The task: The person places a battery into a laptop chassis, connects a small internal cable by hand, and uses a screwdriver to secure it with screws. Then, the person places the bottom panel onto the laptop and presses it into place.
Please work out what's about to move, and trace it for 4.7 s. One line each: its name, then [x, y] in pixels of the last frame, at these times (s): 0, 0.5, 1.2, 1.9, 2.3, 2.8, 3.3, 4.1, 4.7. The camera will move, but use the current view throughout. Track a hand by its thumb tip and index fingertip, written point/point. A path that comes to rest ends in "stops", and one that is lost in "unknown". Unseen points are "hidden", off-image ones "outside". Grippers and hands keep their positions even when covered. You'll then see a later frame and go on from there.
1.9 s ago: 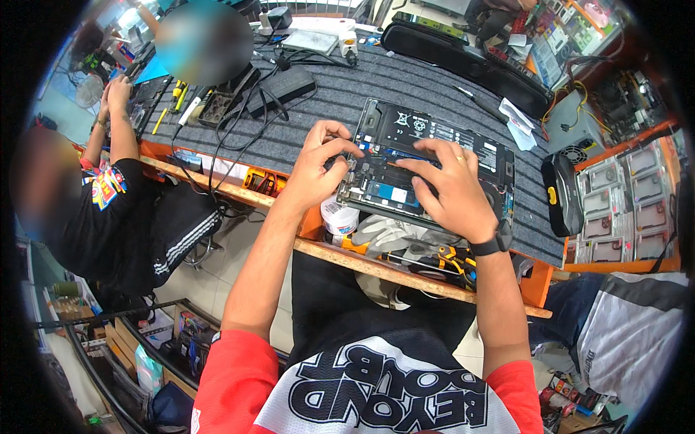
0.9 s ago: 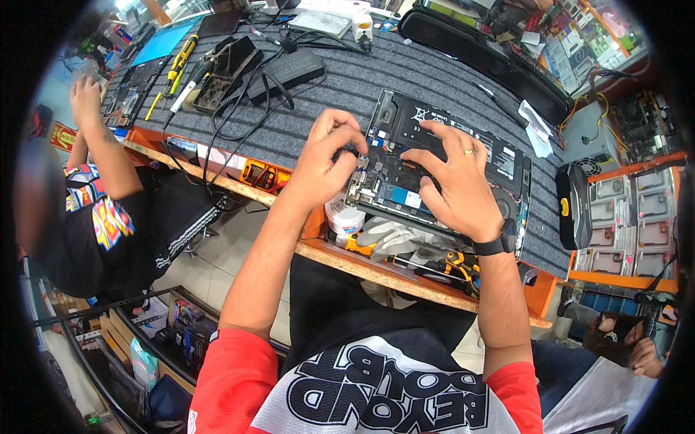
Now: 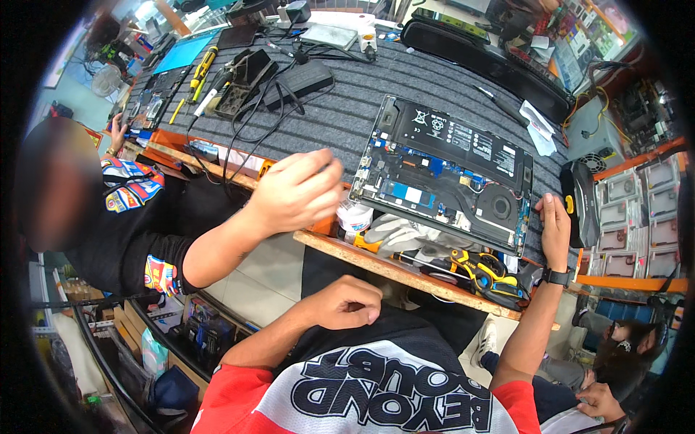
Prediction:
left hand: [374, 311]/[364, 313] [352, 282]/[340, 286] [351, 283]/[340, 288] [337, 281]/[334, 289] [341, 281]/[337, 288] [346, 285]/[345, 289] [383, 208]/[388, 172] [386, 188]/[389, 151] [387, 184]/[389, 150]
right hand: [548, 195]/[540, 212] [551, 194]/[541, 206] [554, 198]/[544, 208] [536, 200]/[545, 182] [536, 205]/[549, 182] [557, 207]/[564, 188] [568, 262]/[569, 254] stops

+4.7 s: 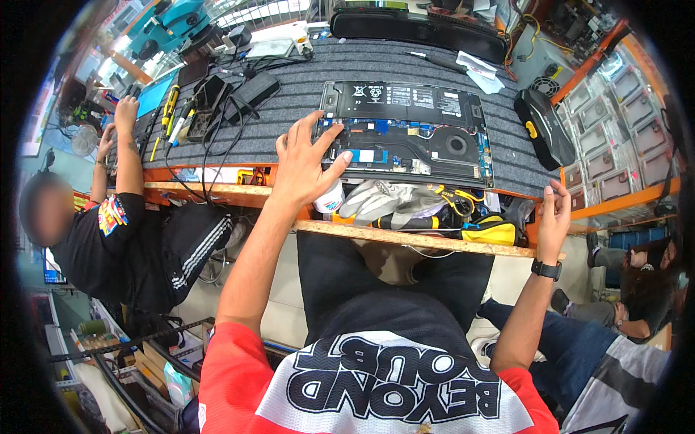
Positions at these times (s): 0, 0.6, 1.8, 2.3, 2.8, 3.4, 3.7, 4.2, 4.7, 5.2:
left hand: [344, 155]/[338, 126] [345, 151]/[334, 124] [323, 203]/[292, 146] [325, 192]/[320, 164] [456, 121]/[454, 129] [481, 240]/[470, 234] [492, 255]/[480, 248] [507, 266]/[495, 258] [571, 325]/[565, 319] [581, 339]/[576, 331]
right hand: [549, 187]/[551, 180] [542, 184]/[545, 180] [494, 228]/[509, 198] [519, 246]/[523, 229] [517, 419]/[509, 418] unknown

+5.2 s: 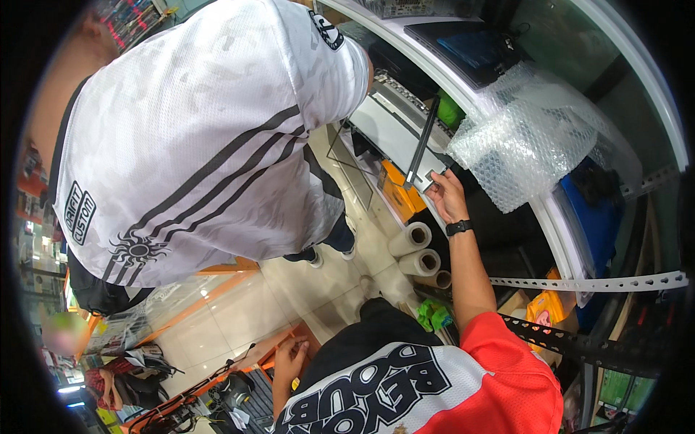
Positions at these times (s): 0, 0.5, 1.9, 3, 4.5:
silver laptop bottom panel: [402, 132] [382, 151] [383, 202] [322, 286] [322, 332]
thin black screen bezel frame: [421, 143] [415, 156] hidden outside outside
left hand: [307, 344]/[305, 338] [324, 292]/[322, 281] [352, 298]/[364, 290] unknown
right hand: [434, 172]/[432, 165] [437, 187]/[429, 177] [427, 230]/[427, 225] [351, 266]/[348, 266] [332, 313]/[327, 312]

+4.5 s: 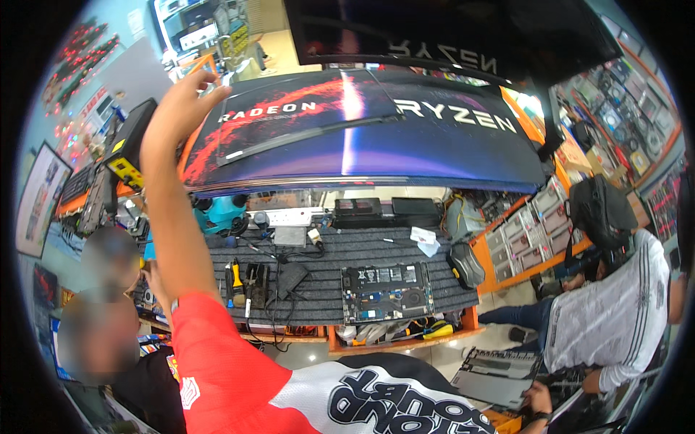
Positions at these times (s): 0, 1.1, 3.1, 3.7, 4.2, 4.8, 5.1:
silver laptop bottom panel: [497, 376] [502, 316] [574, 381] [492, 323] [418, 326] [380, 325] [421, 318]
left hand: [235, 88]/[222, 80] [460, 329]/[460, 320] [495, 429]/[515, 422] [455, 337]/[443, 330] [379, 338]/[375, 336] [312, 341]/[326, 318] [337, 339]/[344, 315]
right hand: [528, 396]/[525, 391] [546, 316]/[539, 312] [609, 390]/[614, 382] [529, 327]/[531, 320] [471, 303]/[467, 297] [447, 317]/[449, 313] [488, 305]/[487, 306]

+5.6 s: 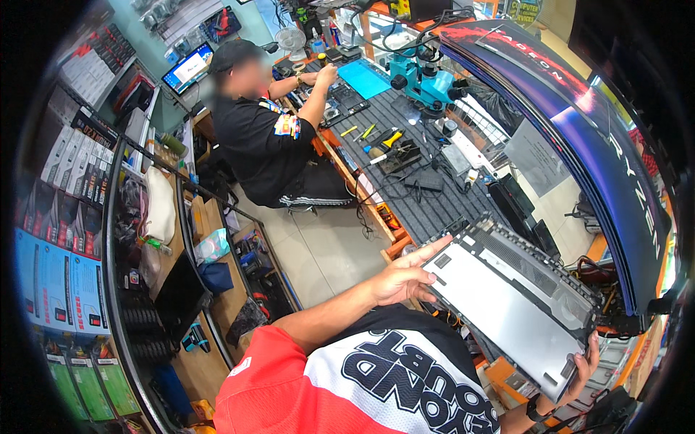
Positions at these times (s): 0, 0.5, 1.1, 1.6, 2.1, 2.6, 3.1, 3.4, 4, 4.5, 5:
laptop with exposed internals: [456, 230] [456, 230] [456, 230] [456, 230] [460, 269] [462, 270] [462, 271] [460, 269] [462, 271] [461, 270] [461, 265]
silver laptop bottom panel: [513, 306] [504, 340] [632, 256] [644, 272] hidden hidden hidden hidden hidden hidden hidden
left hand: [431, 277]/[446, 240] [428, 220]/[468, 214] [421, 178]/[451, 210] [432, 222]/[428, 229] [449, 218]/[439, 222] [456, 221]/[445, 227] [451, 220]/[441, 225] [450, 216]/[441, 226] [449, 225]/[441, 230] [449, 223]/[441, 229] [455, 223]/[453, 226]
right hand: [560, 360]/[577, 352] [554, 416]/[567, 403] [630, 339]/[642, 310] [636, 303]/[646, 274] [498, 297]/[497, 296] [498, 295]/[496, 296] [494, 285]/[502, 290] [474, 260]/[481, 253] [467, 249]/[477, 251] [466, 254]/[478, 255] [468, 254]/[480, 256]

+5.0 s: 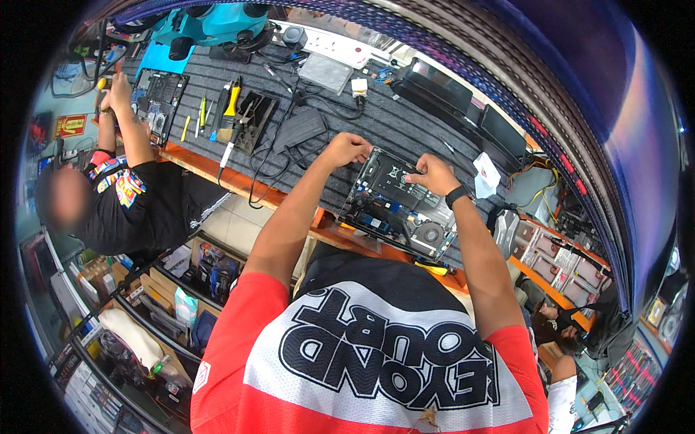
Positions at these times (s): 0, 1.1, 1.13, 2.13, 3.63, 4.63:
laptop with exposed internals: [402, 203] [405, 197] [404, 197] [399, 216] [415, 224] [400, 231]
left hand: [370, 147]/[370, 150] [373, 137]/[368, 142] [373, 137]/[368, 142] [371, 134]/[366, 139] [406, 246]/[408, 238] [383, 279]/[387, 277]
right hand: [405, 180]/[421, 171] [412, 181]/[427, 172] [412, 183]/[426, 174] [391, 259]/[399, 255] [435, 249]/[438, 242] [434, 256]/[435, 248]

